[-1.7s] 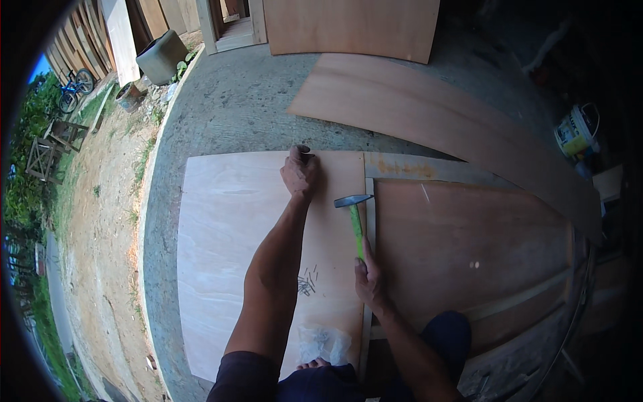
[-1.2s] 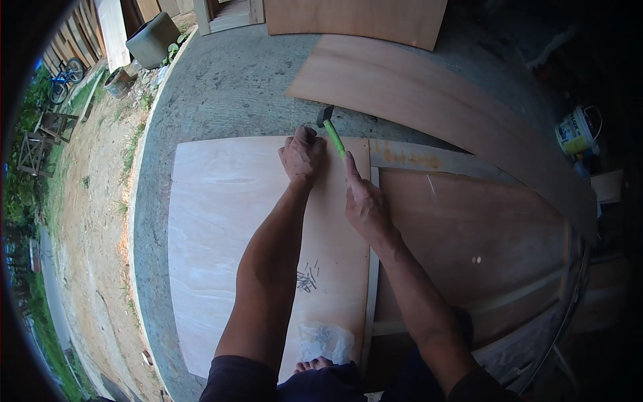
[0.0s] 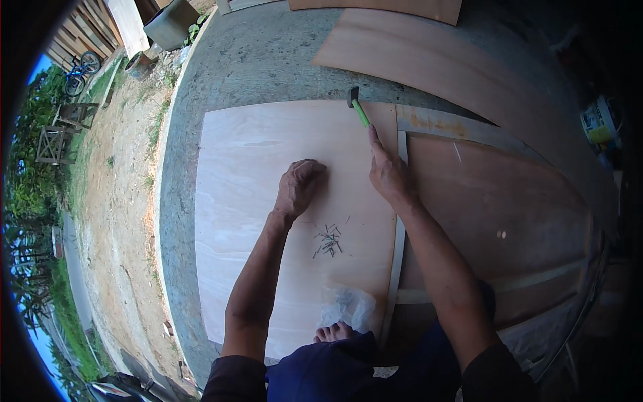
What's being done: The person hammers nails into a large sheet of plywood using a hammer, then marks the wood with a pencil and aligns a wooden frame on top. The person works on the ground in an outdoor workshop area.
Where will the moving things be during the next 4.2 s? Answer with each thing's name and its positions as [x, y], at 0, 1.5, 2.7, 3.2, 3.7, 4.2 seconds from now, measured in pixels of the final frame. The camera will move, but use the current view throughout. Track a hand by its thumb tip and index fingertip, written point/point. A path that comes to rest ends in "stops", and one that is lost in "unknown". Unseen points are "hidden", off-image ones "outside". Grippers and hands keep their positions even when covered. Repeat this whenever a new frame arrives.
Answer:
hammer with green handle: [359, 109] [356, 111] [325, 67] [308, 105] [313, 107] [316, 107]
left hand: [318, 179]/[324, 167] [295, 111]/[289, 104] [295, 108]/[287, 101] [287, 127]/[283, 112] [328, 233]/[331, 226] [301, 179]/[301, 172]
right hand: [375, 157]/[374, 129] [374, 159]/[374, 128] [333, 137]/[337, 99] [343, 153]/[327, 119] [347, 152]/[335, 120] [347, 149]/[339, 121]

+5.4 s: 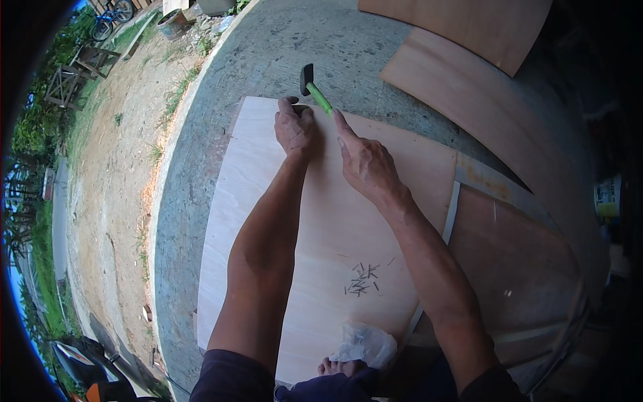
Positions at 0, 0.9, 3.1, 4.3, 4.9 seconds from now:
hammer with green handle: [315, 93] [327, 105] [287, 91] [314, 97] [314, 94]
left hand: [306, 109]/[293, 100] [294, 115]/[292, 100] [253, 100]/[239, 94] [252, 98]/[254, 99] [262, 147]/[266, 138]
right hand: [345, 147]/[340, 111] [354, 156]/[346, 123] [315, 138]/[312, 104] [320, 144]/[327, 116] [317, 139]/[326, 111]

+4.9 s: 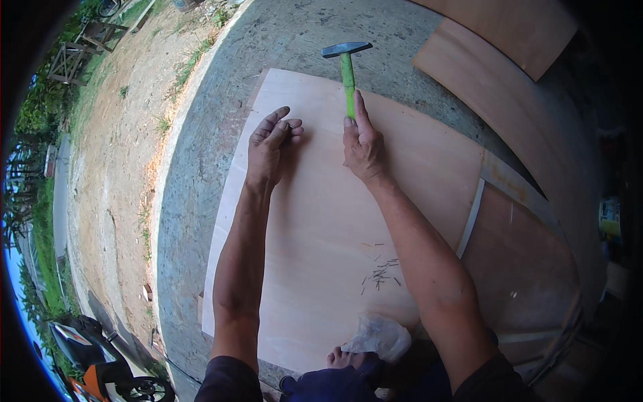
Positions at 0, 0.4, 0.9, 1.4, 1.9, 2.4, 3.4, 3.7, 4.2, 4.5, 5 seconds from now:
hammer with green handle: [348, 72] [344, 75] [343, 76] [346, 75] [347, 76] [337, 76] [279, 65] [281, 71] [268, 57] [317, 83] [385, 139]
small metal nail: hidden [379, 242] [379, 242] [319, 165] [264, 99] [267, 73] [267, 75] [267, 76] hidden hidden hidden
left hand: [287, 123]/[291, 114] [336, 253]/[343, 251] [348, 247]/[354, 242] [362, 235]/[371, 226] [261, 93]/[263, 93] [270, 72]/[267, 71] [267, 78]/[260, 72] [266, 78]/[259, 72] [252, 83]/[250, 73] [281, 102]/[268, 86] [306, 184]/[306, 167]
right hand: [347, 119]/[359, 91] [342, 120]/[353, 92] [341, 120]/[352, 92] [342, 121]/[354, 92] [344, 124]/[358, 96] [340, 125]/[354, 96] [314, 111]/[303, 77] [310, 110]/[304, 74] [314, 109]/[296, 78] [359, 136]/[342, 102] [402, 191]/[402, 157]

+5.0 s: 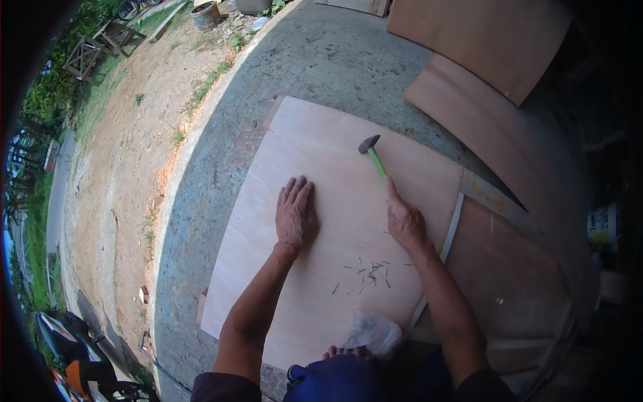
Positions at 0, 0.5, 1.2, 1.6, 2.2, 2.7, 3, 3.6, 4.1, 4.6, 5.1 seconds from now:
hammer with green handle: [375, 159] [470, 244] [544, 364] [554, 401] outside outside stops
long narrow plywood sheet: [517, 156] [517, 156] [517, 156] [517, 156] [517, 156] [517, 156] [517, 156] [517, 156] [517, 156] [517, 156] [534, 181]
left hand: [308, 198]/[308, 183] [327, 222]/[326, 203] [371, 262]/[368, 230] [375, 266]/[384, 242] [384, 261]/[392, 240] [392, 299]/[399, 277] [432, 291]/[439, 265] [428, 268]/[427, 241] [434, 266]/[440, 239] [420, 276]/[420, 245] unknown
right hand: [390, 205]/[390, 176] [423, 256]/[434, 231] [476, 318]/[483, 302] [492, 358]/[501, 346] [425, 396]/[429, 397] [482, 372]/[491, 372] [481, 367]/[489, 365] [486, 362]/[495, 361] [523, 303]/[527, 296] [517, 220]/[509, 219] [511, 187]/[504, 183]

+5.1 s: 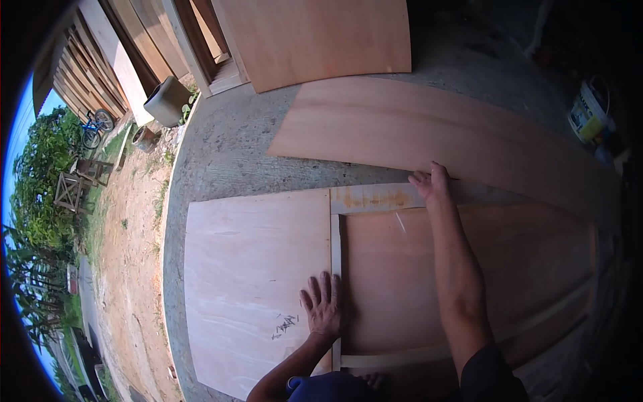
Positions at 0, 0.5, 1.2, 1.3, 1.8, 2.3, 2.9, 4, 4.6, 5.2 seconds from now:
long narrow plywood sheet: [457, 136] [467, 138] [477, 159] [482, 168] [507, 206] [488, 237] [502, 253] [482, 230] [490, 217] [485, 226]
right hand: [431, 160]/[425, 161] [436, 158]/[428, 159] [470, 193]/[464, 193] [476, 199]/[471, 197] [487, 265]/[483, 261] [505, 299]/[501, 296] [501, 318]/[497, 316] [527, 294]/[525, 288] [527, 297]/[524, 296] [523, 308]/[518, 310]

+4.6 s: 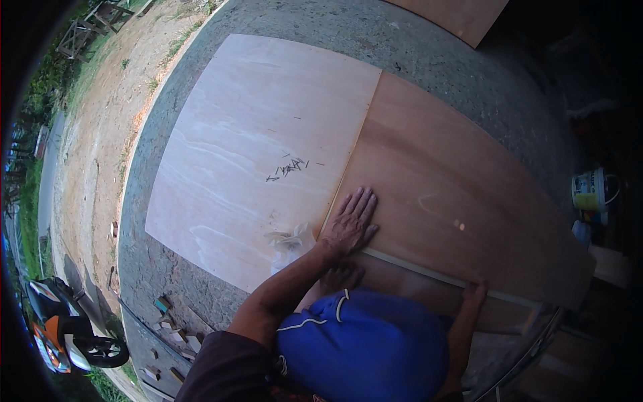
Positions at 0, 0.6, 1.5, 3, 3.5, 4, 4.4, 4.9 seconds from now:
long narrow plywood sheet: [467, 201] [464, 201] [520, 243] stops
green pencil: [435, 384] [435, 384] [435, 384] [435, 384] [435, 384] [426, 382] [480, 371] [536, 321]
right hand: [482, 276]/[478, 274] [477, 282]/[470, 282] [383, 344]/[389, 350] [372, 377]/[372, 379] [419, 369]/[421, 369] [416, 377]/[421, 378] [476, 367]/[475, 368] [535, 318]/[530, 322]

